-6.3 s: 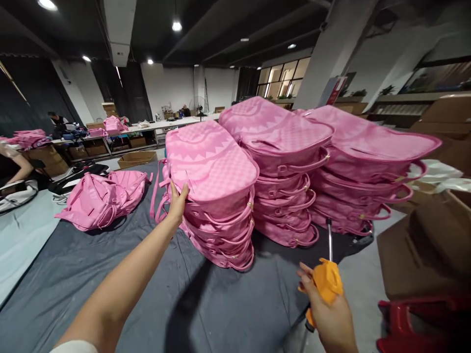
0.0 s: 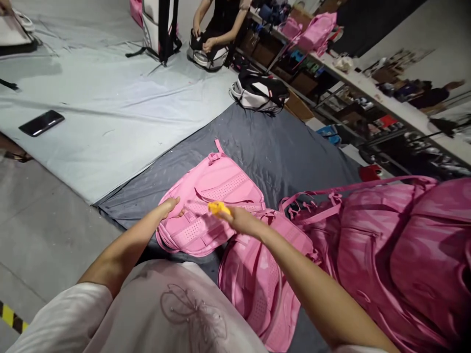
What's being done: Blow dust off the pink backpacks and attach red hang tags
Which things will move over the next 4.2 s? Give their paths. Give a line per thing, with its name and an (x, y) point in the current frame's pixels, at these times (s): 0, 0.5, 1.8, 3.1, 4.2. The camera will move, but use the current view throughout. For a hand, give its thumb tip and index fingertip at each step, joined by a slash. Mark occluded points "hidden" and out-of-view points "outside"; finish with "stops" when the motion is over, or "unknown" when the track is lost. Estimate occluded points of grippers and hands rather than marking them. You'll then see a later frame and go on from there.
orange air blow gun: (219, 210) (258, 231) (226, 290) hidden (184, 291)
left hand: (180, 197)/(184, 206) (196, 224)/(199, 209) (172, 203)/(177, 208) (182, 197)/(194, 210) (191, 258)/(207, 242)
right hand: (222, 204)/(227, 211) (260, 223)/(269, 233) (224, 296)/(228, 300) unknown

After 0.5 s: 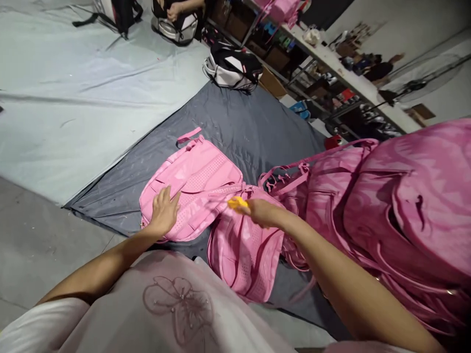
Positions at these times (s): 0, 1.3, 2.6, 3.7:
orange air blow gun: (238, 205) (214, 262) hidden (176, 271)
pink patterned backpack: (191, 191) (193, 190) (193, 185) (192, 181)
left hand: (180, 208)/(182, 194) (153, 191)/(159, 195) (162, 183)/(178, 195) (180, 241)/(193, 223)
right hand: (239, 197)/(248, 205) (213, 267)/(217, 270) unknown

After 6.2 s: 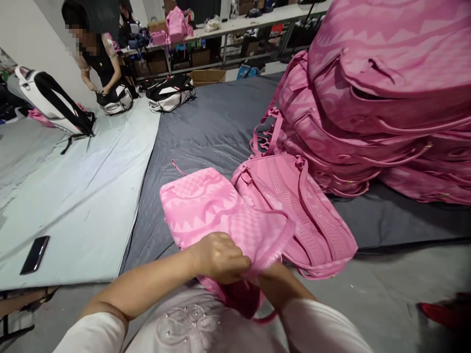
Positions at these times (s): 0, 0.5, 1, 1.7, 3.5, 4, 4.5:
orange air blow gun: (235, 261) (223, 258) (219, 200) (220, 235) (248, 216) (272, 262) (296, 329)
pink patterned backpack: (221, 230) (198, 212) (192, 211) (201, 205) (200, 197) (217, 171) (235, 144)
pink patterned backpack: (302, 211) (302, 211) (302, 211) (302, 211) (302, 211) (302, 211) (280, 202)
left hand: (244, 266)/(236, 264) (189, 200)/(183, 204) (168, 192)/(162, 205) (176, 183)/(171, 193) (221, 252)/(219, 250) unknown

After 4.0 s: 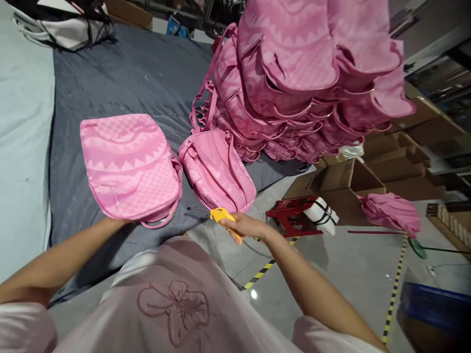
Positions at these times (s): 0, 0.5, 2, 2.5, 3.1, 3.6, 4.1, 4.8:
orange air blow gun: (223, 218) (236, 253) (184, 185) (88, 138) (182, 152) (164, 154) (140, 169) (181, 138)
pink patterned backpack: (160, 145) (174, 113) stops
pink patterned backpack: (217, 172) (228, 169) hidden (70, 226) (101, 182) (107, 184) (120, 193) (125, 189)
right hand: (217, 220)/(227, 228) (234, 251)/(229, 260) (182, 195)/(173, 185) (83, 139)/(92, 141) (177, 150)/(180, 152) (158, 155)/(160, 156) (141, 186)/(148, 184) (180, 154)/(187, 149)

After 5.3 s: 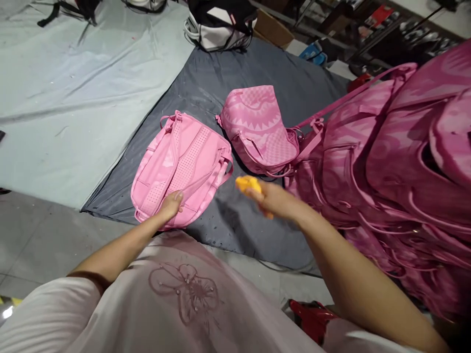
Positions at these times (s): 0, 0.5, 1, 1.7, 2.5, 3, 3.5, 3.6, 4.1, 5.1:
orange air blow gun: (249, 185) (228, 233) (186, 232) (193, 235) (196, 222) (198, 224) (196, 234) (199, 233) (163, 249) (186, 274)
pink patterned backpack: (181, 172) (182, 170) (183, 168) (181, 169) (184, 168) (185, 165) (185, 165) (185, 165) (180, 165) (214, 165)
left hand: (184, 195)/(186, 194) (161, 186)/(159, 180) (152, 173)/(161, 183) (147, 169)/(165, 181) (133, 166)/(152, 175) (145, 167)/(160, 173) (138, 165)/(159, 174) (139, 165)/(160, 174) (145, 170)/(161, 180) (185, 189)/(183, 160)
right hand: (245, 192)/(246, 193) (226, 237)/(234, 237) (184, 239)/(188, 241) (198, 247)/(202, 237) (193, 223)/(200, 219) (195, 222)/(192, 223) (193, 233)/(196, 231) (194, 233)/(198, 231) (161, 261)/(167, 258) (180, 266)/(183, 251)

